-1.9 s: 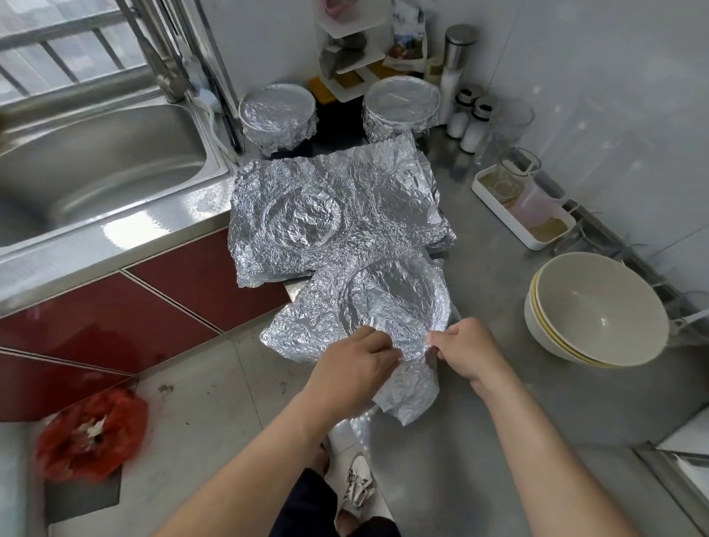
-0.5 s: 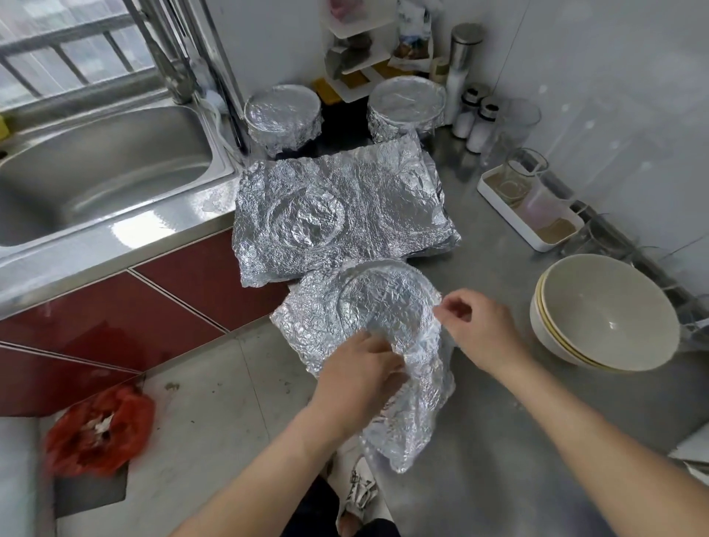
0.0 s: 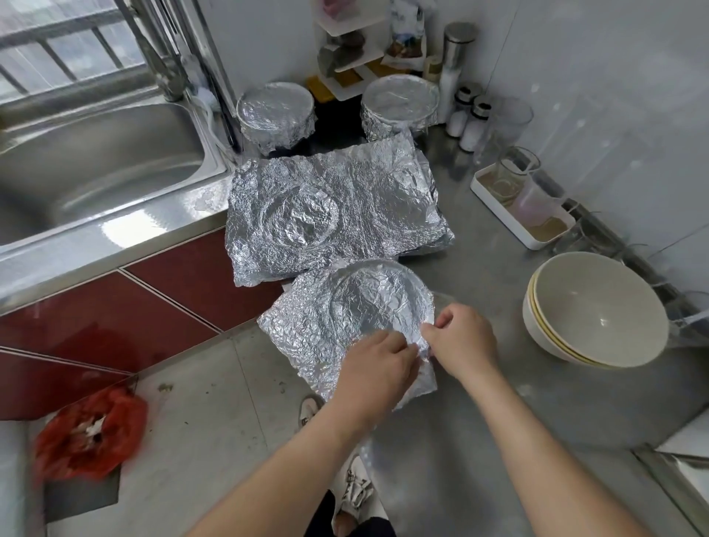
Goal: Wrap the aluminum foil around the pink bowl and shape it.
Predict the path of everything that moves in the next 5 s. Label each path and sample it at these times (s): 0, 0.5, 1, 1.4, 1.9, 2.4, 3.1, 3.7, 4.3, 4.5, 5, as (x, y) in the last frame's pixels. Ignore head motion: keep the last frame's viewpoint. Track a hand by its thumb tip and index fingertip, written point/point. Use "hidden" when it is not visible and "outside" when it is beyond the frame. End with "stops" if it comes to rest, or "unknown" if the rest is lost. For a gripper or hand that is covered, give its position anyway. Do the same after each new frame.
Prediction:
foil-covered bowl: (371, 312) (375, 310) (372, 313) (376, 315) (375, 315) (405, 348) (406, 351) (412, 343) (401, 353) (404, 356) (398, 358)
left hand: (417, 358)/(405, 366) (414, 352)/(404, 361) (400, 370)/(401, 370) (425, 350)/(414, 361) (428, 355)/(418, 365) (350, 290)/(351, 291) (353, 307)/(348, 312) (372, 290)/(369, 289) (371, 296)/(364, 301) (368, 300)/(361, 310) (383, 298)/(379, 298)
right hand: (429, 324)/(436, 329) (431, 300)/(445, 307) (431, 300)/(437, 301) (433, 308)/(440, 317) (432, 300)/(438, 308) (405, 278)/(404, 277) (380, 291)/(374, 289) (415, 281)/(413, 280) (394, 287)/(388, 277) (408, 294)/(405, 288) (392, 300)/(387, 292)

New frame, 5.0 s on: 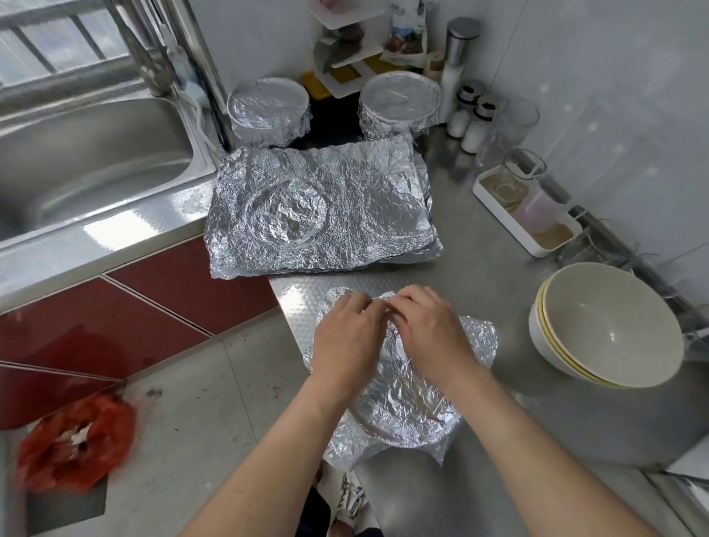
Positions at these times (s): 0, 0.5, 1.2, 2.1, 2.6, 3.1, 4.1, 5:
foil-covered bowl: (399, 376) (402, 376) (401, 380) (400, 384) (402, 384) (407, 388) (394, 354) (402, 360)
left hand: (383, 313)/(379, 312) (356, 332)/(356, 325) (360, 328)/(361, 329) (365, 323)/(361, 331) (385, 311)/(379, 309) (375, 325)/(372, 330) (342, 318)/(336, 291) (371, 288)/(367, 300)
right hand: (393, 314)/(388, 306) (386, 312)/(379, 290) (391, 312)/(390, 313) (398, 313)/(398, 313) (387, 314)/(383, 305) (405, 313)/(400, 304) (429, 289)/(427, 277) (416, 292)/(411, 293)

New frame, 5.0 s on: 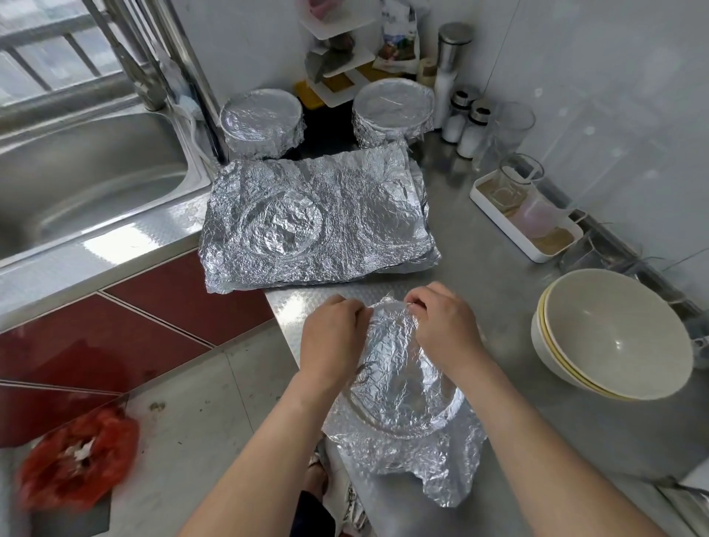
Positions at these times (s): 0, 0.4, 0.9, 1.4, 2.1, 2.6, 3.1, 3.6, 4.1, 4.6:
foil-covered bowl: (401, 374) (396, 379) (392, 359) (399, 361) (398, 367) (402, 381) (396, 392) (385, 384) (391, 388) (406, 385)
left hand: (368, 301)/(364, 312) (377, 309)/(375, 307) (334, 321)/(329, 307) (370, 291)/(364, 291) (402, 310)/(392, 269) (404, 309)/(408, 307) (386, 316)/(396, 310) (389, 308)/(386, 305) (384, 309)/(375, 318) (362, 323)/(373, 340)
right hand: (414, 303)/(409, 304) (381, 306)/(378, 303) (453, 327)/(440, 306) (438, 307)/(439, 299) (429, 303)/(424, 300) (413, 312)/(401, 283) (389, 320)/(386, 285) (417, 314)/(398, 306) (408, 319)/(404, 324) (370, 314)/(360, 300)

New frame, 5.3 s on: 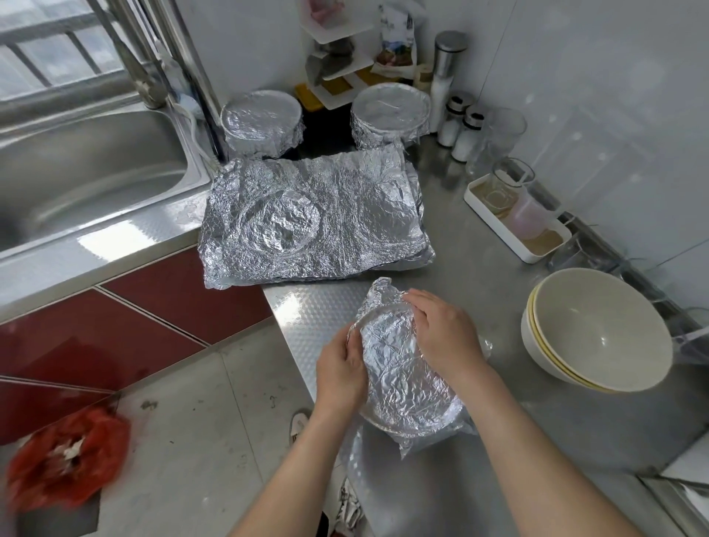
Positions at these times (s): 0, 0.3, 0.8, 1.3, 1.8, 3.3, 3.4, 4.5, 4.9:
foil-covered bowl: (408, 371) (409, 370) (404, 370) (408, 370) (391, 355) (400, 378) stops
left hand: (355, 327)/(368, 337) (351, 326)/(353, 312) (352, 343)/(332, 320) (352, 329)/(350, 301) (345, 316)/(348, 290) (375, 314)/(381, 298) (371, 312)/(371, 299) (378, 308)/(378, 306) (379, 309)/(383, 304)
right hand: (416, 305)/(404, 292) (410, 304)/(396, 292) (391, 304)/(376, 293) (489, 333)/(486, 324) (454, 326)/(450, 358) (406, 307)/(403, 283) (405, 310)/(398, 295) (421, 316)/(412, 312) (415, 313)/(405, 310)

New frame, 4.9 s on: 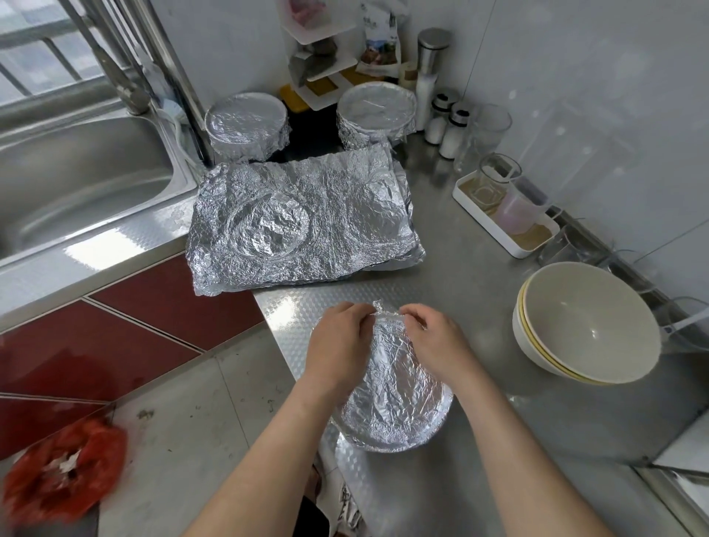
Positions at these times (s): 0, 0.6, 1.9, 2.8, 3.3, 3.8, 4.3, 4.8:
foil-covered bowl: (390, 381) (384, 378) (378, 378) (377, 386) (378, 387) (378, 386) (369, 374) (369, 374)
left hand: (370, 310)/(374, 305) (380, 309)/(394, 294) (337, 316)/(335, 297) (362, 316)/(370, 310) (367, 317)/(376, 311) (346, 322)/(341, 312) (326, 319)/(325, 311) (331, 317)/(332, 302)
right hand: (407, 313)/(397, 310) (401, 319)/(397, 303) (408, 315)/(405, 303) (372, 314)/(372, 311) (374, 322)/(367, 318) (381, 311)/(375, 318) (401, 305)/(392, 318) (395, 301)/(391, 296)

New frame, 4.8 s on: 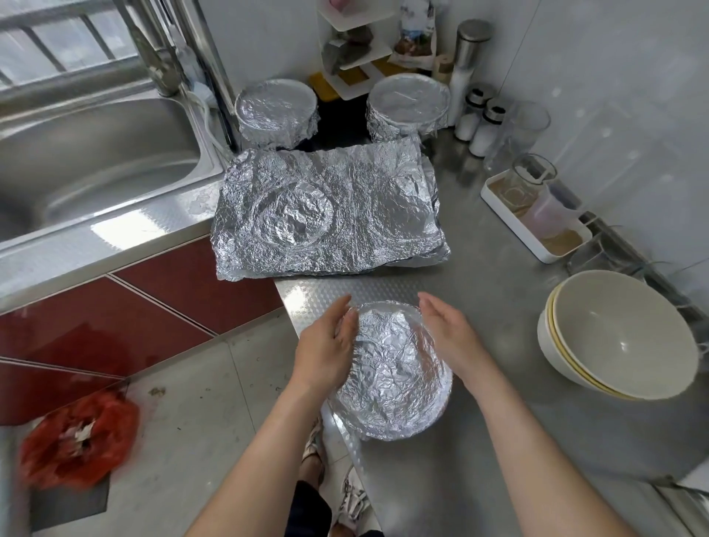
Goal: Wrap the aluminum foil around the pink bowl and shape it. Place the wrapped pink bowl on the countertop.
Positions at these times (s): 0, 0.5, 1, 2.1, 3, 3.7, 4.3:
foil-covered bowl: (389, 370) (387, 371) (385, 368) (386, 356) (385, 355) (378, 344) (390, 329)
left hand: (354, 310)/(355, 295) (359, 304)/(365, 305) (343, 313)/(338, 295) (326, 327)/(319, 335) (340, 302)/(345, 330) (314, 331)/(324, 330) (334, 311)/(356, 317)
right hand: (420, 298)/(414, 293) (403, 301)/(403, 328) (413, 302)/(408, 295) (403, 290)/(398, 280) (415, 295)/(408, 313) (431, 305)/(425, 339) (445, 294)/(415, 300)

